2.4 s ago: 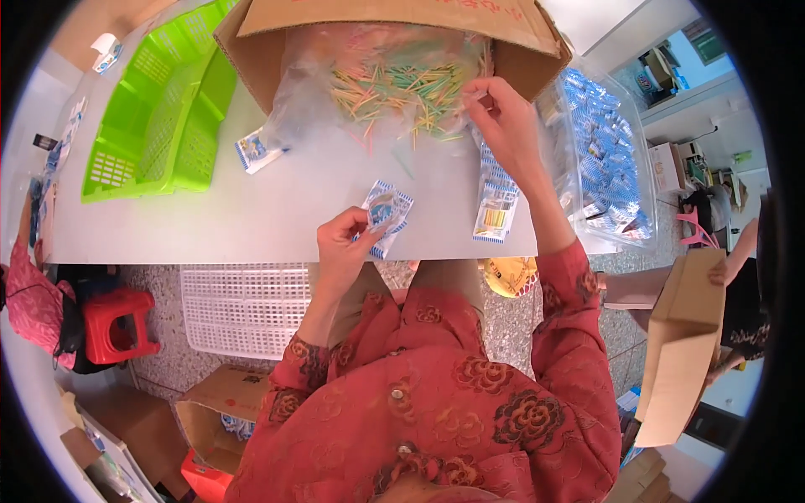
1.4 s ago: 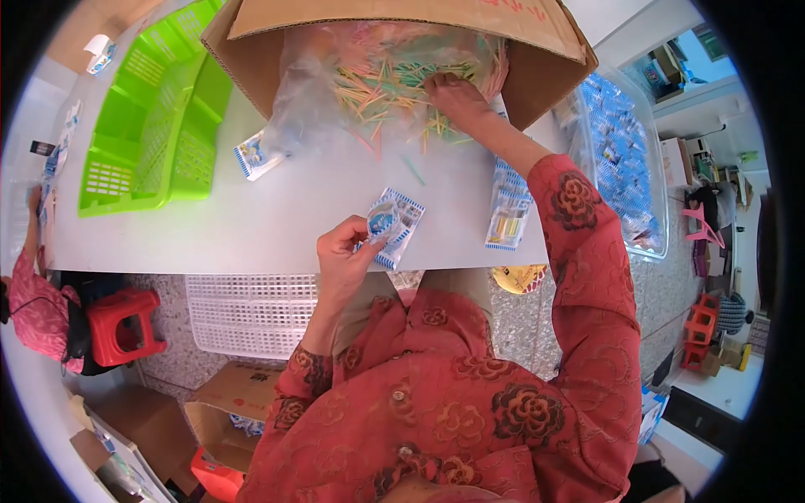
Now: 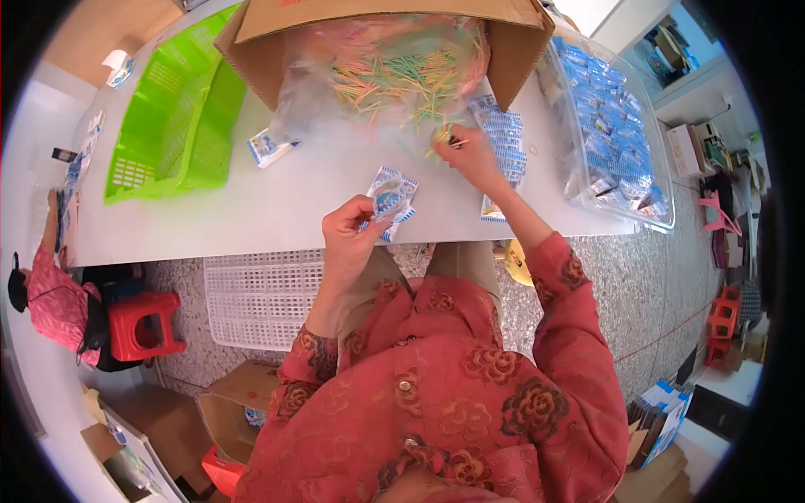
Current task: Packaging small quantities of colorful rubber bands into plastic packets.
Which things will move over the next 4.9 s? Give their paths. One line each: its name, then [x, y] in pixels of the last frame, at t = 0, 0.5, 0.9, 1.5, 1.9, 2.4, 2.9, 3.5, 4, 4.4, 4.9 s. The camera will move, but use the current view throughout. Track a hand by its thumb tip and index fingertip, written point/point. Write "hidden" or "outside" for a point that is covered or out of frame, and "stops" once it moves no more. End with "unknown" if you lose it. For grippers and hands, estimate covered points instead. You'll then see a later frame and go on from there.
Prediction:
blue and white plastic packet: [389, 204] [402, 198] [401, 189] [410, 188] [404, 189] [413, 190] [410, 166] [407, 155] [407, 158] [408, 160] [395, 151]
bunch of colorful sticks: [443, 138] [434, 147] [419, 143] [420, 146] [417, 140] [422, 140] [415, 147] [410, 145] [408, 148] [410, 154] [394, 164]
left hand: [387, 216]/[385, 207] [394, 209]/[395, 203] [388, 201]/[390, 192] [389, 201]/[395, 192] [393, 203]/[393, 194] [397, 202]/[401, 195] [402, 185]/[401, 179] [400, 175]/[399, 171] [400, 182]/[400, 172] [401, 183]/[401, 175] [375, 174]/[379, 164]
right hand: [434, 144]/[437, 145] [427, 160]/[425, 156] [413, 157]/[422, 158] [411, 158]/[421, 158] [408, 147]/[415, 149] [411, 146]/[414, 149] [412, 144]/[409, 142] [427, 91]/[403, 98] [421, 107]/[400, 92] [415, 134]/[405, 125] [411, 143]/[406, 146]

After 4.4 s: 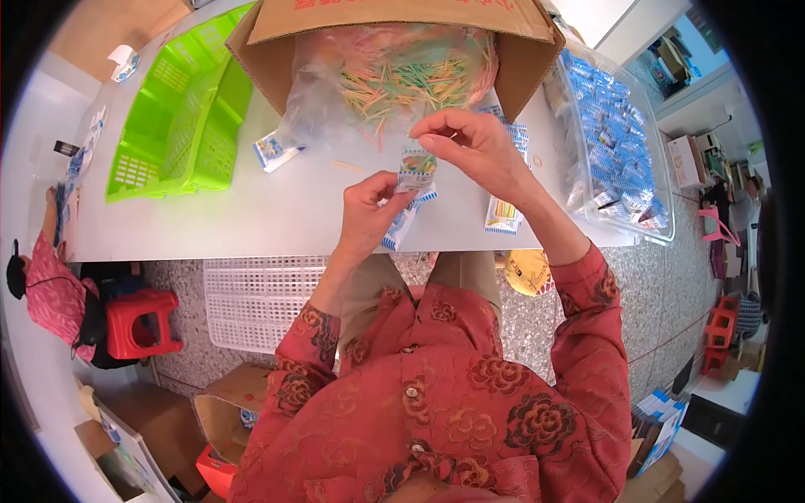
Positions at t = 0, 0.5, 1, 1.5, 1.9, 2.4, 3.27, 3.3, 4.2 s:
blue and white plastic packet: [416, 170] [405, 160] [403, 181] [366, 226] [341, 233] [359, 225] [375, 218] [377, 217] [384, 230]
bunch of colorful sticks: [419, 163] [404, 173] [401, 189] [368, 234] [346, 241] [361, 234] hidden hidden hidden
single orange stick: [350, 165] [350, 165] [350, 165] [350, 165] hidden hidden [407, 161] [398, 178] hidden
single green stick: hidden hidden hidden [409, 158] [409, 158] [416, 152] [431, 138] [433, 147] hidden
left hand: [410, 192]/[410, 184] [384, 183]/[388, 173] [396, 204]/[393, 194] [367, 247]/[364, 236] [343, 254]/[338, 240] [358, 244]/[354, 233] [369, 235]/[363, 226] [370, 234]/[365, 225] [373, 240]/[370, 226]
right hand: [427, 144]/[416, 135] [421, 154]/[416, 156] [405, 197]/[395, 176] [390, 199]/[386, 195] [349, 163]/[351, 158] [425, 163]/[430, 159] [420, 152]/[415, 143] [419, 161]/[413, 150] [396, 230]/[382, 211]

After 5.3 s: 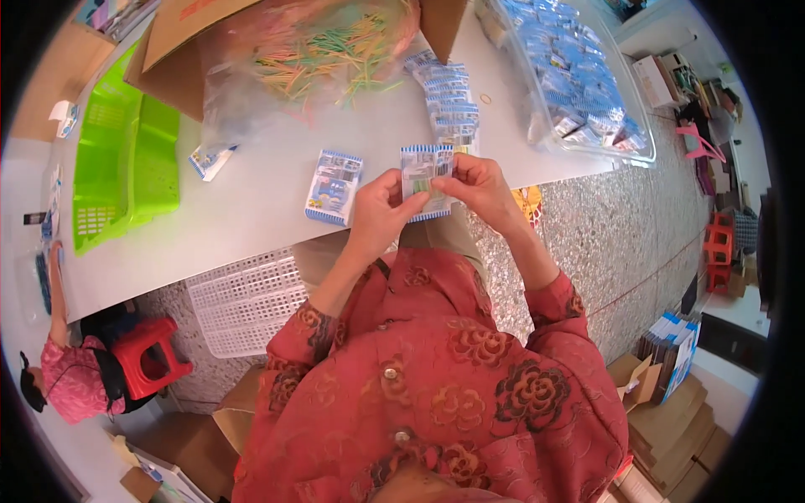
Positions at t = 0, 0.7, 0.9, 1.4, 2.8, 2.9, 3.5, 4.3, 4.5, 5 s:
blue and white plastic packet: [426, 180] [451, 164] [448, 162] [447, 163] hidden hidden hidden hidden hidden hidden
large stack of filled blue packets: [453, 116] [453, 116] [453, 116] [451, 123] [469, 153] [470, 160] [451, 165] [589, 64] [560, 38] [532, 43]
left hand: [422, 195]/[418, 184] [422, 143]/[407, 123] [407, 103]/[387, 83] [410, 87]/[390, 80] [454, 167]/[441, 136] [463, 181]/[446, 142] [444, 193]/[421, 148] [429, 185]/[414, 153] [428, 179]/[420, 156] [437, 181]/[430, 158]
right hand: [432, 184]/[430, 180] [458, 166]/[462, 158] [456, 166]/[465, 153] [455, 165]/[466, 146] [446, 182]/[461, 135] [446, 184]/[458, 138] [432, 192]/[434, 148] [540, 77]/[576, 50] [543, 35]/[578, 32] [500, 53]/[520, 47]

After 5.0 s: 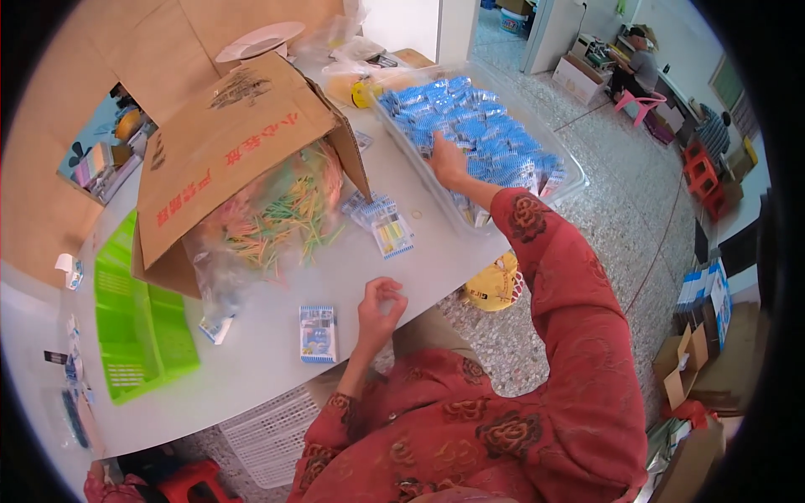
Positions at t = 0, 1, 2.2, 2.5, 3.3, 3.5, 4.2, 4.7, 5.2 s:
small stack of filled blue packets: [384, 226] [384, 226] [384, 226] [384, 226] [382, 218] [382, 221] [389, 248] [399, 261] [364, 243]
left hand: [400, 299]/[388, 283] [399, 301]/[395, 291] [397, 304]/[393, 297] [392, 297]/[387, 288] [387, 222]/[335, 208] [382, 222]/[345, 211] [384, 253]/[362, 239] [390, 269]/[384, 261] [363, 255]/[355, 242]
right hand: [418, 159]/[433, 144] [419, 156]/[420, 142] [436, 144]/[436, 138] [427, 148]/[433, 142] [428, 149]/[434, 144] stops

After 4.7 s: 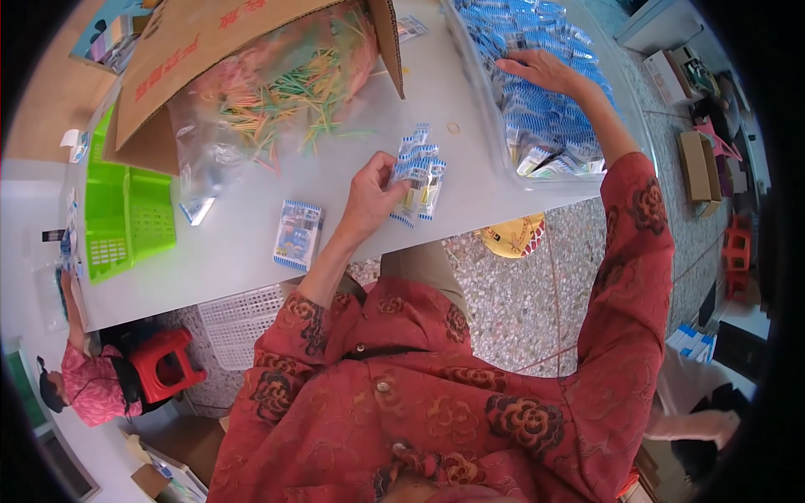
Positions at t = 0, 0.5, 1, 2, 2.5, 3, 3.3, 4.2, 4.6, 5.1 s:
small stack of filled blue packets: [416, 177] [380, 145] [371, 167] [513, 35] [519, 36] [498, 42] [481, 42] hidden hidden hidden
left hand: [403, 182]/[399, 171] [376, 158]/[370, 140] [378, 176]/[371, 158] [503, 32]/[496, 17] [509, 54]/[503, 34] [507, 79]/[503, 55] [507, 93]/[509, 74] [345, 180]/[348, 173] [278, 235]/[256, 220] [308, 236]/[285, 221]
right hand: [499, 68]/[504, 60] [499, 67]/[506, 59] [496, 74]/[504, 69] [494, 83]/[500, 76] [525, 40]/[529, 13] [510, 47]/[499, 36] [500, 54]/[486, 43] [487, 58]/[501, 31] [515, 87]/[507, 48] [322, 213]/[312, 189]

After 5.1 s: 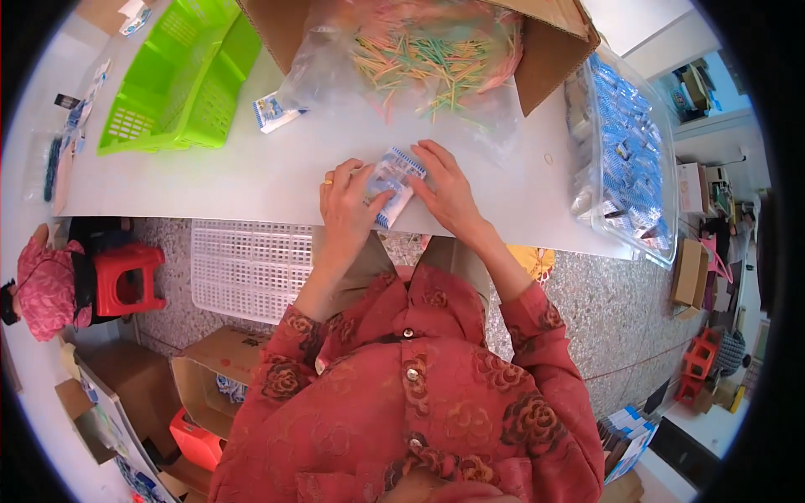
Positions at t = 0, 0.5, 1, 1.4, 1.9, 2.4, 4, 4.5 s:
blue and white plastic packet: [395, 184] [395, 184] [409, 190] [409, 195] [409, 210] [391, 200] [362, 168] [373, 171]
left hand: [385, 195]/[371, 170] [384, 186]/[377, 181] [402, 206]/[396, 202] [410, 210]/[401, 214] [407, 212]/[401, 213] [393, 201]/[391, 195] [363, 183]/[361, 184] [369, 187]/[366, 187]
right hand: [414, 179]/[415, 153] [409, 173]/[409, 164] [416, 188]/[413, 177] [433, 195]/[436, 160] [428, 216]/[425, 203] [407, 203]/[411, 200] [314, 54]/[305, 42] [380, 37]/[376, 33]

